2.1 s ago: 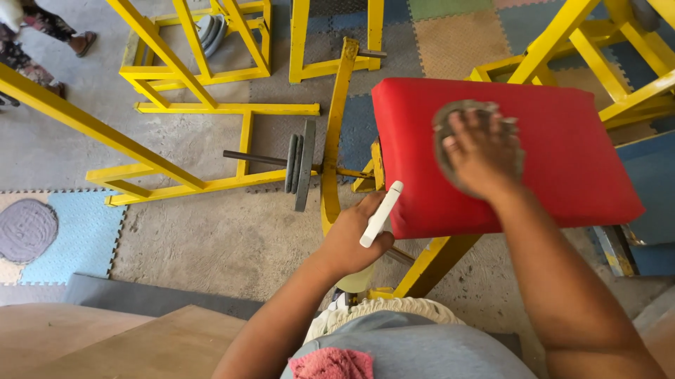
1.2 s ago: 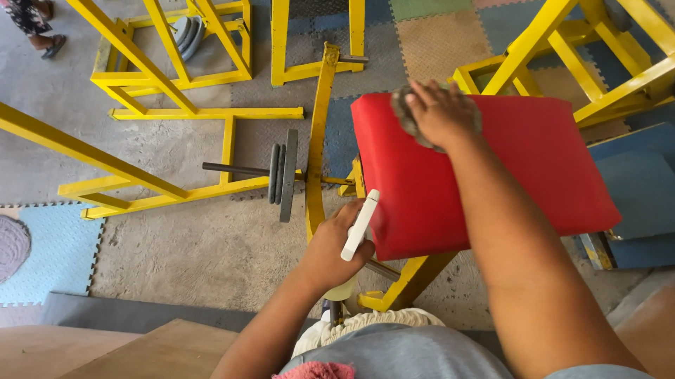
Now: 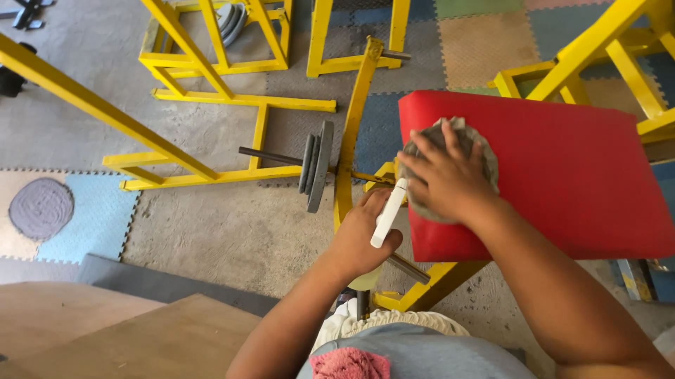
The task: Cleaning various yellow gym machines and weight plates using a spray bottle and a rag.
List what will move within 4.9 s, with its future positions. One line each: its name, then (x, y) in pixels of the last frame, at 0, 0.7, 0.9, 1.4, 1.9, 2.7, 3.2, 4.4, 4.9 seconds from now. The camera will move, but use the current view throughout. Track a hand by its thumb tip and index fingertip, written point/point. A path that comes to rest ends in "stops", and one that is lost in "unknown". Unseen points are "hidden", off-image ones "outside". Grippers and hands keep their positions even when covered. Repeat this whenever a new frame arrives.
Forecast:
spray bottle with white trigger head: (381, 233) (382, 241) (385, 240) (408, 245) (433, 250) (379, 231) (371, 233) (413, 218) (414, 220)
round grey cleaning rag: (448, 168) (445, 135) (439, 174) (485, 197) (487, 179) (500, 160) (451, 199) (512, 120) (492, 127)
left hand: (394, 235)/(397, 193) (397, 246)/(394, 200) (400, 243)/(401, 199) (424, 250)/(429, 206) (447, 249)/(446, 207) (393, 237)/(393, 193) (386, 237)/(386, 193) (428, 222)/(415, 178) (424, 222)/(413, 179)
right hand: (409, 184)/(401, 156) (418, 168)/(399, 141) (400, 204)/(396, 182) (457, 218)/(455, 184) (463, 190)/(466, 156) (473, 155)/(492, 123) (429, 209)/(440, 169) (487, 101)/(490, 89) (463, 114)/(473, 90)

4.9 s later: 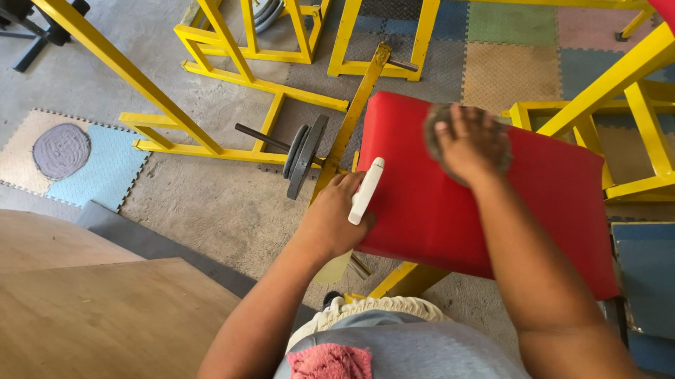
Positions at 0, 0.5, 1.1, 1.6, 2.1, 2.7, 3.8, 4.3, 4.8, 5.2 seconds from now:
spray bottle with white trigger head: (358, 212) (350, 211) (343, 228) (318, 219) (326, 231) (407, 260) (435, 265) (360, 233) (374, 252) (432, 252)
round grey cleaning rag: (467, 143) (411, 200) (489, 147) (533, 201) (415, 197) (528, 235) (541, 253) (421, 185) (517, 160) (538, 228)
left hand: (366, 215)/(366, 174) (365, 212)/(368, 180) (358, 233)/(365, 186) (333, 231)/(351, 188) (340, 244)/(368, 208) (422, 271)/(444, 229) (446, 276)/(451, 247) (381, 238)/(394, 190) (394, 259)/(407, 215) (447, 263)/(465, 226)
right hand: (441, 126)/(457, 105) (377, 220)/(370, 188) (464, 128)/(479, 107) (510, 180)/(535, 164) (387, 209)/(397, 178) (507, 231)/(521, 212) (520, 248)/(538, 233) (391, 192)/(388, 163) (494, 142)/(510, 125) (517, 222)/(539, 199)

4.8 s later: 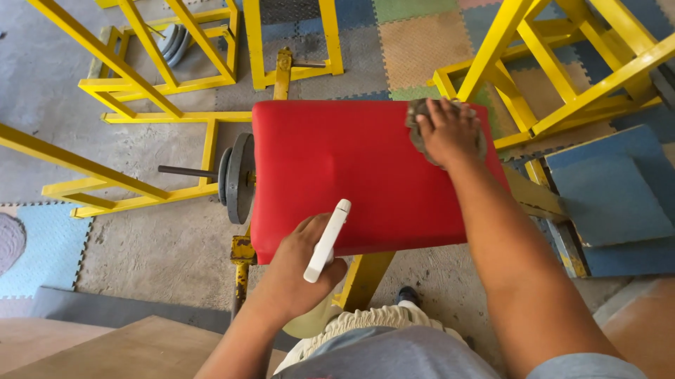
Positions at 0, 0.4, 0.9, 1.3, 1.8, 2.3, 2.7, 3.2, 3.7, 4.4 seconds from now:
spray bottle with white trigger head: (317, 264) (376, 246) (395, 251) (353, 273) (329, 279) (302, 275) (305, 276) (283, 276) (258, 279) (259, 284)
round grey cleaning rag: (445, 131) (478, 190) (473, 194) (464, 138) (422, 120) (343, 168) (338, 163) (344, 195) (327, 214) (311, 205)
left hand: (338, 266)/(342, 217) (392, 254)/(401, 212) (414, 254)/(415, 211) (375, 271)/(365, 224) (351, 277)/(337, 230) (328, 277)/(320, 236) (329, 276)/(322, 232) (308, 274)/(299, 237) (283, 270)/(268, 228) (284, 276)/(269, 232)
right hand: (420, 118)/(431, 98) (458, 189)/(473, 163) (455, 193)/(463, 165) (458, 119)/(469, 103) (393, 104)/(398, 89) (310, 198)/(295, 169) (301, 189)/(293, 164) (312, 227)/(298, 192) (300, 265)/(281, 242) (277, 254)/(268, 232)

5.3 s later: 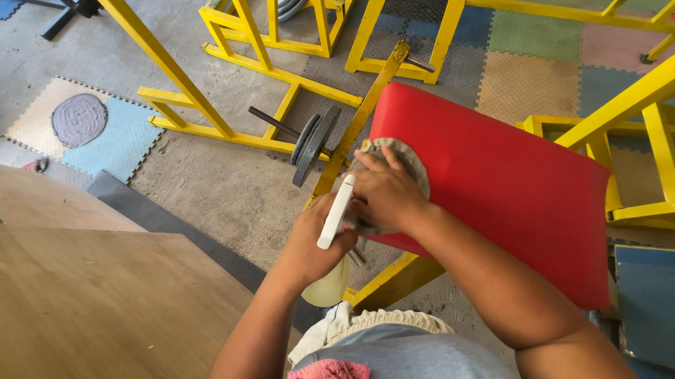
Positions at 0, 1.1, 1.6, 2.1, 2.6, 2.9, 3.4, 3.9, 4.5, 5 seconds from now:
spray bottle with white trigger head: (328, 234) (320, 235) (288, 249) (317, 229) (267, 187) (211, 159) (138, 134) (120, 94) (112, 37) (105, 6)
round grey cleaning rag: (389, 183) (420, 187) (351, 212) (365, 196) (313, 162) (249, 140) (187, 120) (147, 78) (135, 21) outside
left hand: (353, 237)/(355, 207) (339, 242)/(333, 198) (306, 253)/(302, 204) (331, 235)/(326, 190) (277, 193)/(282, 152) (223, 163)/(225, 123) (151, 131)/(141, 90) (126, 91)/(116, 61) (120, 36)/(108, 13) (114, 4)/outside
right hand: (349, 202)/(347, 190) (376, 205)/(382, 203) (364, 168)/(340, 175) (368, 184)/(361, 163) (319, 156)/(312, 135) (250, 134)/(253, 113) (189, 106)/(191, 95) (144, 64)/(143, 63) (134, 12)/(129, 11) outside

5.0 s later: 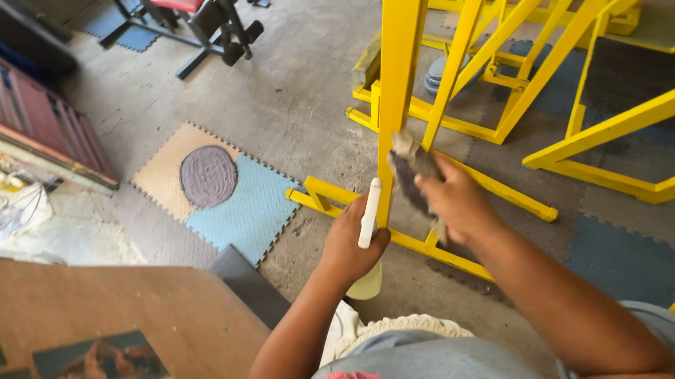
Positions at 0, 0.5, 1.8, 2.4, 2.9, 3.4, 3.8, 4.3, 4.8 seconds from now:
spray bottle with white trigger head: (366, 235) (340, 174) (329, 172) (345, 169) (349, 177) (359, 163) (377, 148) (352, 133) (293, 99)
round grey cleaning rag: (416, 177) (427, 11) (420, 128) (435, 42) (435, 140) (449, 54) (473, 14) outside outside
left hand: (385, 236)/(377, 197) (353, 177)/(355, 137) (342, 174)/(350, 141) (360, 171)/(364, 135) (364, 177)/(367, 139) (378, 163)/(381, 125) (395, 147)/(393, 105) (370, 130)/(361, 87) (308, 96)/(305, 52)
right hand: (419, 181)/(416, 157) (381, 51)/outside (393, 153)/(394, 140) (441, 38)/(472, 6) (457, 107)/(443, 103) (426, 78)/(457, 44) (440, 53)/(430, 15) outside outside

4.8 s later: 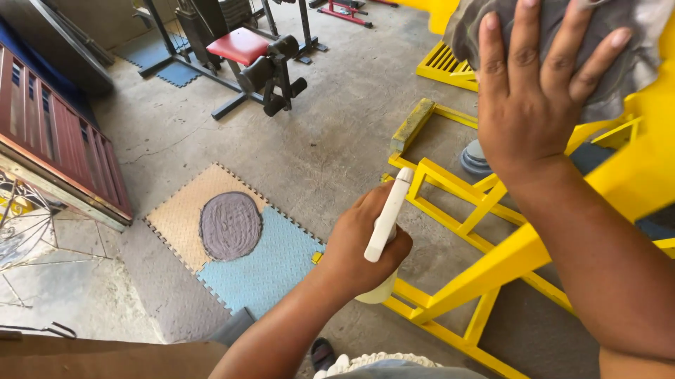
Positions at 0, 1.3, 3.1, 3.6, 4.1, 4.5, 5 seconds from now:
spray bottle with white trigger head: (380, 236) (302, 128) (304, 122) (290, 112) (281, 140) (280, 144) (267, 143)
round grey cleaning rag: (554, 47) outside (431, 33) (424, 32) (416, 31) (350, 48) (348, 118)
left hand: (400, 234)/(403, 182) (312, 136)/(312, 78) (303, 136)/(321, 77) (289, 131)/(305, 68) (283, 149)/(304, 96) (284, 153)/(301, 104) (272, 148)/(282, 109)
right hand: (508, 76)/(502, 27) (345, 35)/outside (443, 31)/(456, 16) unknown

